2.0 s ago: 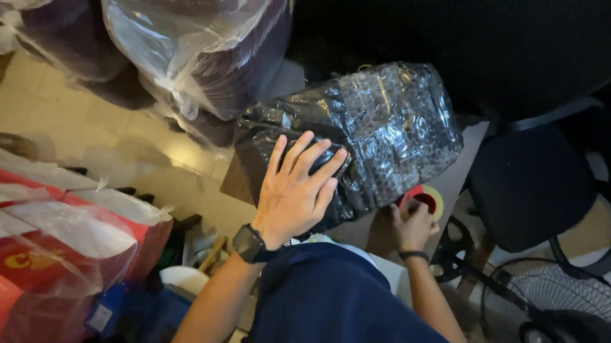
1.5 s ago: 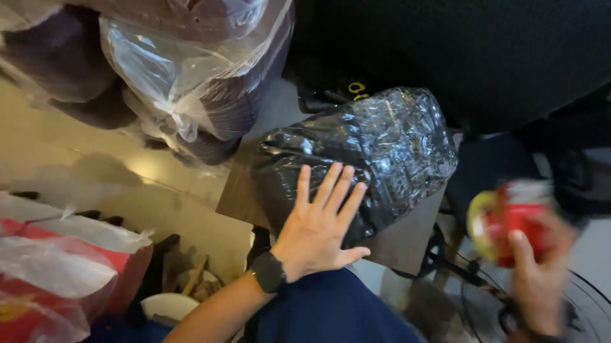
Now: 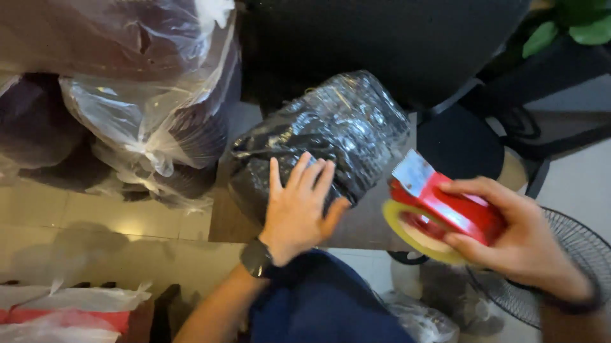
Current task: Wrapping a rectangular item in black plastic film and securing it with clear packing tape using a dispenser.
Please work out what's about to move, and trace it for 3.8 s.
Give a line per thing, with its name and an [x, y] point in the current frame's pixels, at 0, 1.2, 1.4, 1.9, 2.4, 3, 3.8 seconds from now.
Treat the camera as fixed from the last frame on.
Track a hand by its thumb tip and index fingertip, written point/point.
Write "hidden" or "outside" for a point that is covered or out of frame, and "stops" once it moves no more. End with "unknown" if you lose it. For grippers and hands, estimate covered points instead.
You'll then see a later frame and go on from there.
package wrapped in black plastic: [323, 152] [320, 131] [321, 150] [324, 144] [333, 146] [343, 145] [329, 146]
red packing tape dispenser: [444, 212] [383, 167] [377, 169] [390, 160] [386, 189] [385, 232] [383, 274]
left hand: [348, 204]/[332, 165] [269, 70]/[265, 88] [287, 114]/[273, 118] [319, 230]/[324, 196] [349, 212]/[342, 168] [343, 209]/[339, 175] [359, 233]/[359, 238]
right hand: [444, 238]/[441, 186] [378, 197]/[375, 151] [376, 193]/[371, 152] [393, 175]/[383, 136] [385, 212]/[381, 173] [385, 257]/[378, 226] [378, 304]/[381, 271]

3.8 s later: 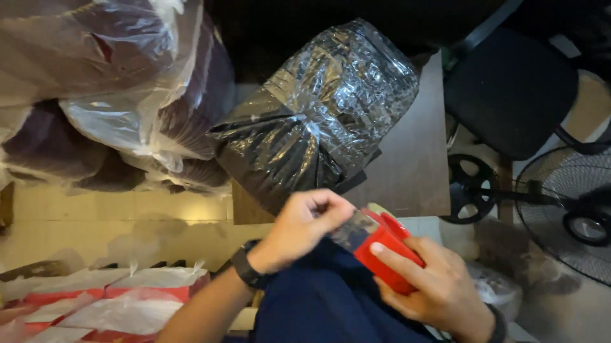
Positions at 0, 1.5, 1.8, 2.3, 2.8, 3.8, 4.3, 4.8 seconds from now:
package wrapped in black plastic: [315, 116] [315, 116] [315, 116] [317, 123] [321, 124] [321, 124] [314, 129] [323, 115]
red packing tape dispenser: [382, 248] [334, 240] [312, 231] [355, 233] [371, 223] [364, 285] [341, 228] [397, 196]
left hand: [350, 207]/[353, 211] [302, 219]/[309, 221] [272, 163]/[278, 166] [252, 102]/[252, 111] [199, 139]/[201, 135] [185, 87]/[188, 101] [244, 113]/[242, 101] [322, 207]/[353, 193]
right hand: [380, 278]/[377, 245] [342, 269]/[337, 246] [319, 268]/[320, 224] [359, 264]/[355, 234] [368, 243]/[375, 227] [370, 309]/[366, 277] [343, 258]/[338, 228] [385, 211]/[400, 199]

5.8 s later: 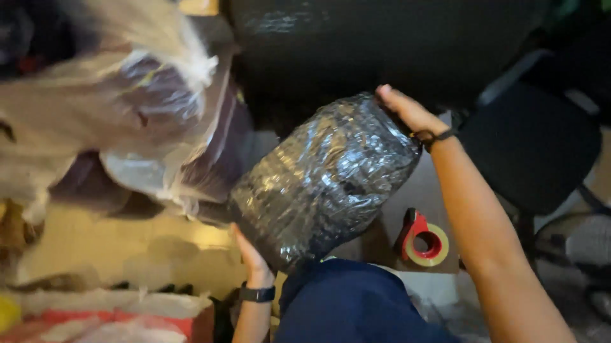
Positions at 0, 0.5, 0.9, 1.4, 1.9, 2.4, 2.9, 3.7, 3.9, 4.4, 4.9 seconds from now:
package wrapped in black plastic: [327, 179] [352, 225] [326, 239] [336, 243] [330, 224] [302, 227] [300, 221] [318, 212] [311, 209] [303, 217] [301, 217]
left hand: [233, 226]/[253, 209] [234, 266]/[253, 250] [236, 272]/[249, 265] [249, 236]/[248, 227] [204, 256]/[210, 216] [207, 220]/[207, 209] [204, 216]/[199, 213] [223, 222]/[219, 225] [214, 212]/[213, 218] [277, 326]/[273, 294] [292, 286]/[293, 278]
right hand: [388, 92]/[380, 98] [470, 200]/[451, 174] [437, 225]/[418, 229] [397, 202]/[394, 190] [444, 212]/[425, 177] [239, 264]/[221, 231] [233, 260]/[225, 239] [242, 243]/[263, 230] [232, 241]/[251, 230] [222, 235]/[236, 231] [215, 236]/[224, 230]

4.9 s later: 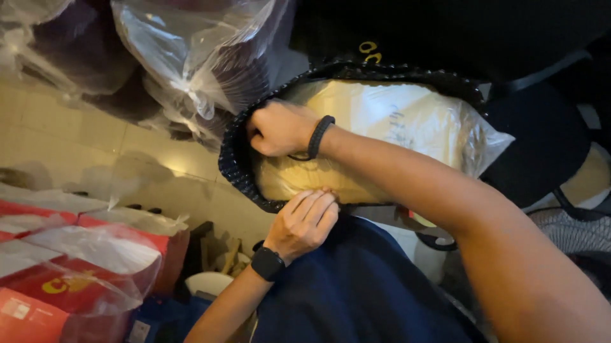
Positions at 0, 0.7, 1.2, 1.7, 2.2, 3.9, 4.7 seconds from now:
package wrapped in black plastic: [355, 141] [368, 138] [368, 136] [369, 133] [363, 140] [355, 147] [343, 148]
red packing tape dispenser: [420, 217] [420, 217] [420, 217] [420, 217] [420, 217] outside [423, 71]
left hand: [339, 208]/[337, 202] [346, 198]/[342, 196] [362, 199]/[350, 192] [361, 197]/[358, 180] [368, 195]/[391, 155] [369, 208]/[385, 122] [364, 207]/[373, 118]
right hand: [249, 140]/[257, 138] [342, 165]/[318, 144] [374, 197]/[390, 192] [382, 185]/[394, 178] [390, 74]/[378, 74] outside [397, 34]/[401, 25]

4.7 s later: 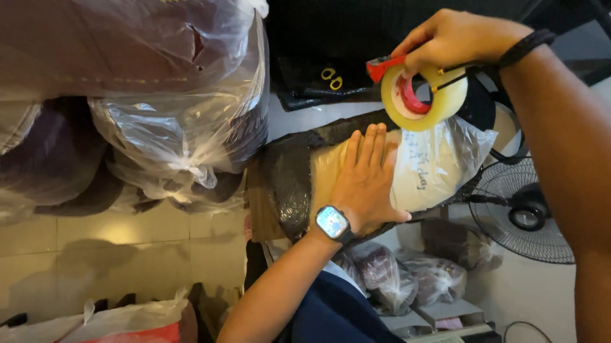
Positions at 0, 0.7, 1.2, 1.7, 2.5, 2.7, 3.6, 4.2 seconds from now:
package wrapped in black plastic: [372, 173] [374, 175] [375, 176] [380, 170] [402, 167] [409, 169] [398, 172] [390, 168]
red packing tape dispenser: [418, 91] [428, 118] [426, 104] [503, 198] [454, 267] [443, 254] [449, 272] [428, 201]
left hand: [409, 218]/[394, 141] [410, 217]/[394, 139] [409, 218]/[394, 140] [405, 220]/[390, 143] [411, 215]/[389, 157] [410, 219]/[418, 153] [415, 224]/[423, 205] [299, 214]/[248, 196]
right hand: [406, 71]/[398, 60] [413, 100]/[401, 89] [406, 86]/[409, 93] [474, 194]/[452, 164] [414, 290]/[428, 256] [404, 272]/[418, 245] [401, 241]/[402, 244] [393, 197]/[398, 188]

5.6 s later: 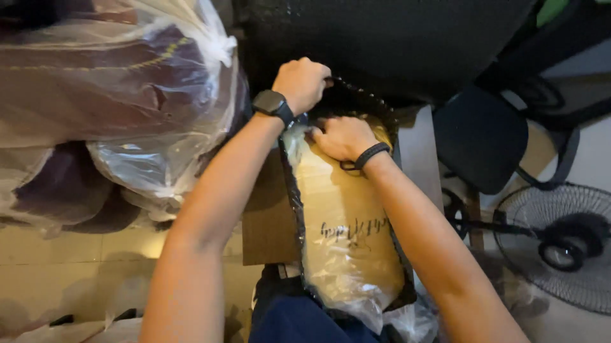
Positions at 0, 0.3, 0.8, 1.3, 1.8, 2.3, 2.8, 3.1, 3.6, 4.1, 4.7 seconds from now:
package wrapped in black plastic: [346, 205] [345, 200] [349, 212] [352, 211] [349, 209] [349, 208] [348, 210] [345, 208] [351, 212] [346, 208] [311, 189]
red packing tape dispenser: hidden hidden hidden hidden hidden [419, 230] [419, 230] [419, 230] [412, 222] [498, 176] [342, 103]
left hand: [329, 80]/[322, 85] [325, 80]/[328, 80] [336, 125]/[335, 128] [340, 140]/[339, 141] [364, 201]/[345, 137] [373, 200]/[350, 134] [369, 199]/[349, 138] [371, 199]/[348, 138] [370, 205]/[344, 140] [366, 203]/[344, 141] [321, 157]/[325, 151]
right hand: [312, 130]/[319, 134] [307, 134]/[325, 139] [313, 131]/[329, 133] [343, 156]/[352, 145] [360, 154]/[357, 144] [353, 338]/[355, 296] [348, 282]/[356, 287] [356, 248]/[357, 249] [386, 221]/[410, 215] [496, 189]/[524, 170] [334, 87]/[348, 94]

